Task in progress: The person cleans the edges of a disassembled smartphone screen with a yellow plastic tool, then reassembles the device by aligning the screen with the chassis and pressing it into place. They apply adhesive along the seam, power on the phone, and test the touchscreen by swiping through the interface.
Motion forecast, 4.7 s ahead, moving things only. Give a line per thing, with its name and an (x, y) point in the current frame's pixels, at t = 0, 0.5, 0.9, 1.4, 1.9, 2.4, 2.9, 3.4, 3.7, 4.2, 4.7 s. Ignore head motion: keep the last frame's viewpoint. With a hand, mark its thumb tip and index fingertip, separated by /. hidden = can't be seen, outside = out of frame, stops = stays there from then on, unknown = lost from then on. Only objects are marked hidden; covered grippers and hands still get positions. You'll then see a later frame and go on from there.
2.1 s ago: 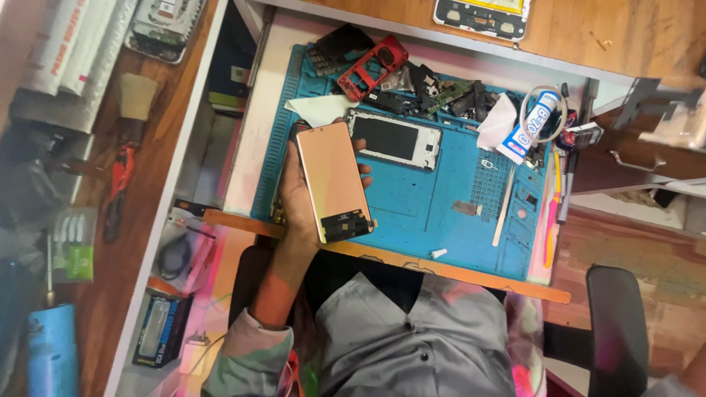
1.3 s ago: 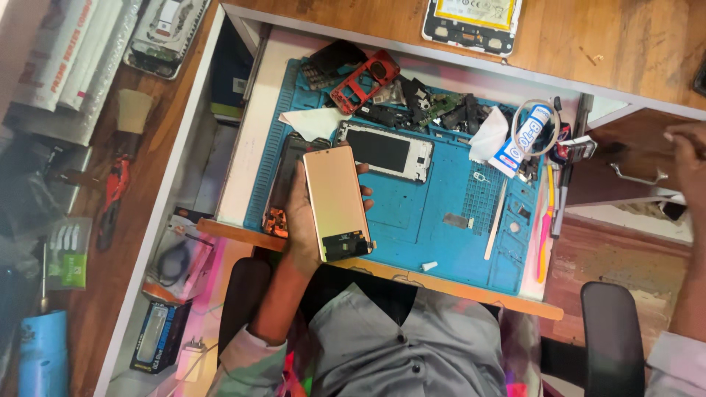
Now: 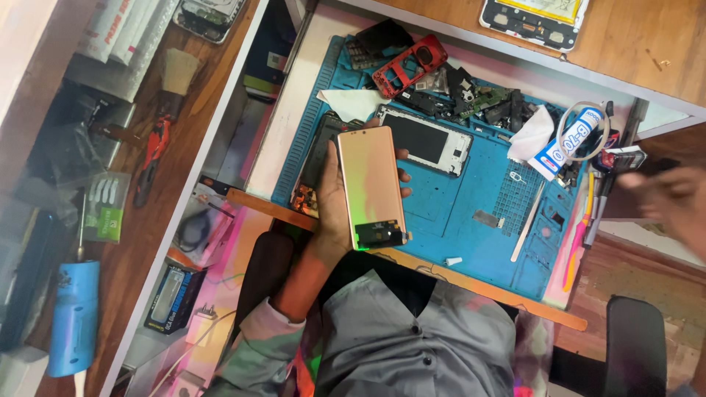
phone screen panel with copper back: (372, 187) (416, 223) (442, 241) (561, 222) (568, 179) (566, 183) (553, 187) (554, 165) (508, 176) (521, 172) (580, 165)
left hand: (327, 144)/(379, 123) (364, 171)/(410, 136) (376, 174)/(439, 139) (405, 158)/(425, 153) (497, 250)/(482, 222) (482, 240)/(480, 229) (474, 238)/(469, 233) (411, 163)/(403, 148) (405, 141)/(372, 117) (445, 173)/(409, 114) (433, 185)/(424, 113)
right hand: (643, 194)/(655, 186) (471, 235)/(432, 237) (495, 252)/(407, 253) (621, 232)/(506, 209) (545, 216)/(523, 155) (531, 226)/(527, 160) (518, 236)/(515, 168) (559, 196)/(518, 155) (519, 192)/(480, 171) (539, 187)/(491, 166) (599, 201)/(537, 160)

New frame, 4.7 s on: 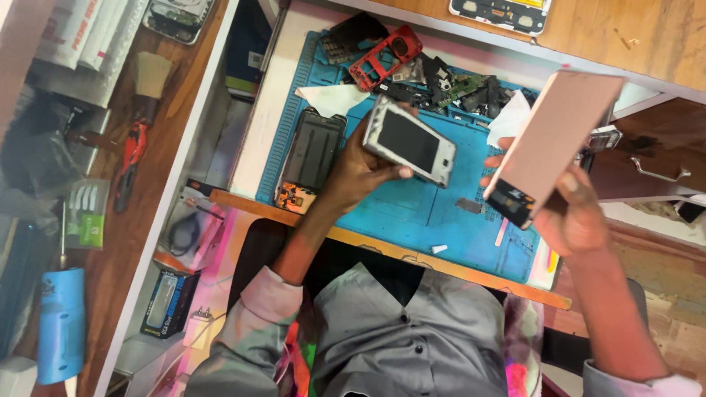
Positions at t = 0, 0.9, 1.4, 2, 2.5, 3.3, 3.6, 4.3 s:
phone screen panel with copper back: (552, 147) (601, 156) (578, 144) (441, 174) (430, 171) (417, 175) (414, 175) (406, 174)
silver phone chassis with battery: (409, 142) (393, 211) (365, 168) (373, 170) (377, 172) stops
left hand: (412, 176)/(400, 105) (320, 183)/(455, 157) (346, 189)/(390, 121) (368, 200)/(390, 128) (376, 203)/(388, 139) (382, 204)/(392, 139) stops
right hand: (570, 181)/(513, 145) (652, 205)/(560, 150) (546, 187)/(549, 149) (407, 216)/(447, 157) (401, 214)/(438, 159) (396, 217)/(434, 163) (395, 217)/(431, 163) (390, 221)/(410, 167)

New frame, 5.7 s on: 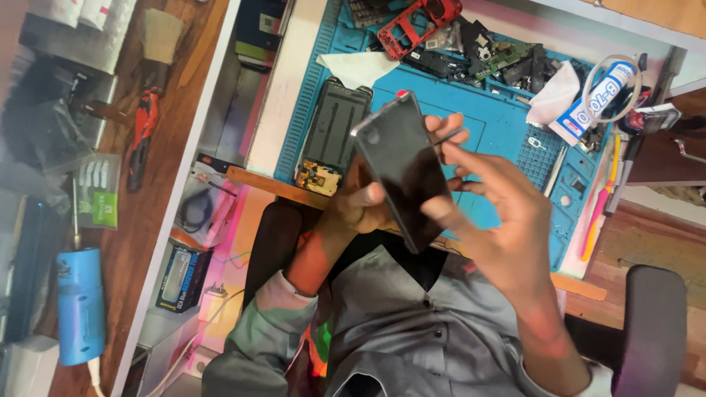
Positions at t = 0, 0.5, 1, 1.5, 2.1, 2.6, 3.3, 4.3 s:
phone screen panel with copper back: (404, 171) (388, 173) (414, 145) (421, 143) (412, 145) hidden hidden hidden
silver phone chassis with battery: (402, 174) (388, 175) (419, 145) (423, 144) (414, 145) (361, 151) (364, 151) (368, 156)
left hand: (379, 192)/(429, 120) (348, 194)/(422, 115) (374, 156)/(409, 105) (407, 154)/(415, 130) (411, 165)/(374, 103) (364, 146)/(369, 84) (376, 157)/(382, 83) (382, 164)/(384, 84)
right hand: (433, 202)/(452, 151) (439, 228)/(422, 222) (452, 207)/(441, 195) (454, 199)/(445, 197) (434, 196)/(445, 182) (450, 198)/(447, 170) (423, 204)/(413, 192) (422, 205)/(411, 193)

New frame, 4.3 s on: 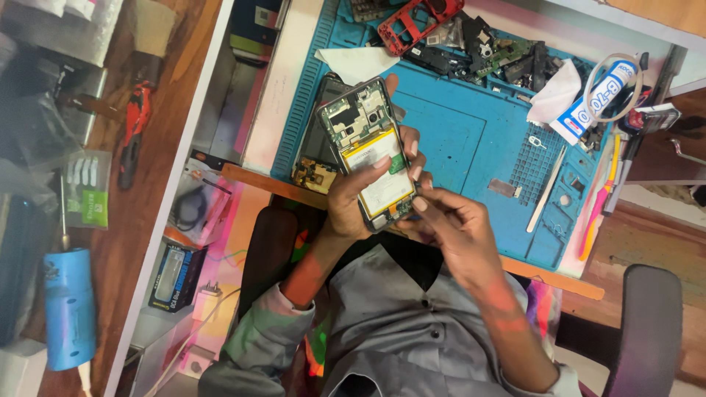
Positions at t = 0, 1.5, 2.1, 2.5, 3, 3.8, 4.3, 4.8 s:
phone screen panel with copper back: hidden hidden hidden (397, 172) (414, 162) (421, 170) stops
silver phone chassis with battery: (368, 154) (416, 178) (417, 183) (406, 172) (421, 167) (427, 173) stops
left hand: (383, 163)/(386, 81) (431, 193)/(451, 156) (439, 196)/(457, 158) (426, 217)/(387, 98) (436, 210)/(398, 94) (450, 217)/(413, 101) stops
right hand: (422, 205)/(411, 192) (445, 159)/(438, 157) (445, 161)/(444, 161) (427, 180)/(427, 149) (425, 199)/(428, 153) (436, 192)/(434, 160) stops

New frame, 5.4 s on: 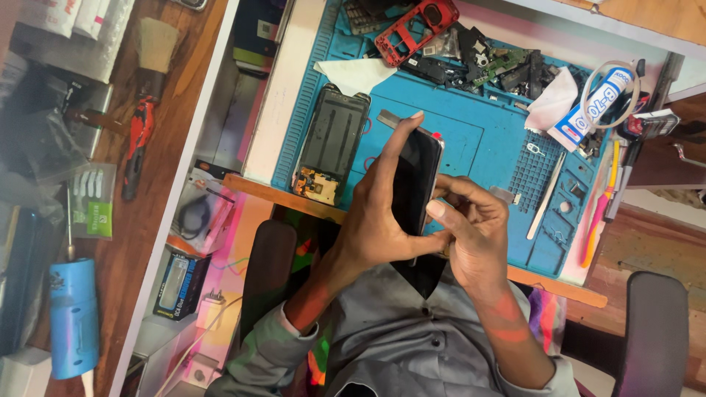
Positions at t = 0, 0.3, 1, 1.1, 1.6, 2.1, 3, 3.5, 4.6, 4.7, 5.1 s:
phone screen panel with copper back: (416, 187) (417, 187) (414, 187) (413, 188) (413, 188) (412, 189) (420, 185) (432, 173) (455, 162) (453, 163) (445, 154)
silver phone chassis with battery: (424, 190) (424, 189) (422, 190) (421, 190) (420, 191) (420, 191) (420, 185) (432, 173) (455, 162) (453, 163) (445, 154)
left hand: (448, 233)/(409, 123) (448, 234)/(410, 124) (447, 235)/(408, 125) (446, 236)/(409, 124) (444, 231)/(410, 123) (444, 233)/(409, 125) (420, 189)/(380, 103) (413, 174)/(403, 126) (436, 158)/(437, 140) (437, 159)/(436, 140) (422, 153)/(423, 136)
right hand: (432, 208)/(434, 180) (433, 209)/(433, 182) (430, 206)/(431, 180) (429, 206)/(430, 180) (430, 204)/(431, 178) (430, 204)/(429, 178) (438, 212)/(448, 158) (450, 191)/(455, 141) (461, 175)/(462, 135) (461, 176)/(461, 136) (482, 163)/(467, 135)

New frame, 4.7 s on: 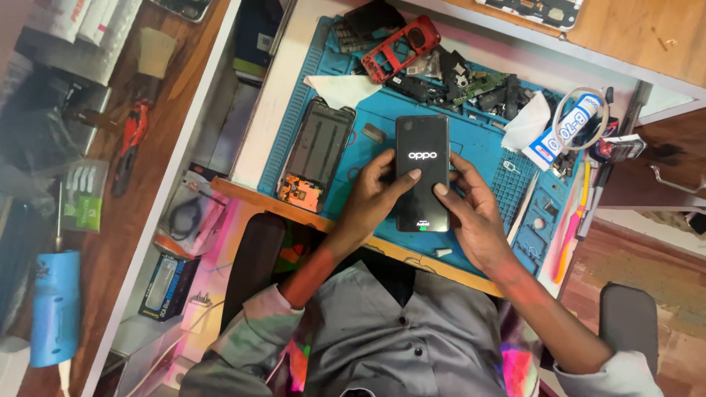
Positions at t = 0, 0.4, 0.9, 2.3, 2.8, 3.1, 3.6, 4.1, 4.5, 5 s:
phone screen panel with copper back: (422, 173) (415, 164) (401, 150) (393, 160) (393, 153) stops
silver phone chassis with battery: (422, 173) (415, 164) (401, 150) (393, 160) (393, 153) stops
blue and white B-7000 glue tube: (563, 130) (563, 130) (563, 130) (561, 121) (420, 185) (415, 197) (422, 207) stops
small white glue cap: (443, 253) (443, 253) (451, 243) (599, 137) (479, 196) (492, 168) (452, 151) (450, 154) stops
left hand: (418, 173)/(419, 156) (404, 167)/(407, 152) (391, 156)/(397, 143) (403, 170)/(375, 117) (418, 178)/(425, 174) (423, 190)/(428, 183) (434, 214)/(430, 195) (436, 213)/(431, 198) (438, 213)/(428, 203) (436, 213)/(424, 209)
right hand: (440, 189)/(441, 152) (459, 177)/(447, 151) (460, 245)/(449, 234) (542, 142)/(584, 139) (429, 221)/(450, 191) (483, 173)/(470, 158) (453, 156)/(439, 150) (451, 159)/(443, 141) stops

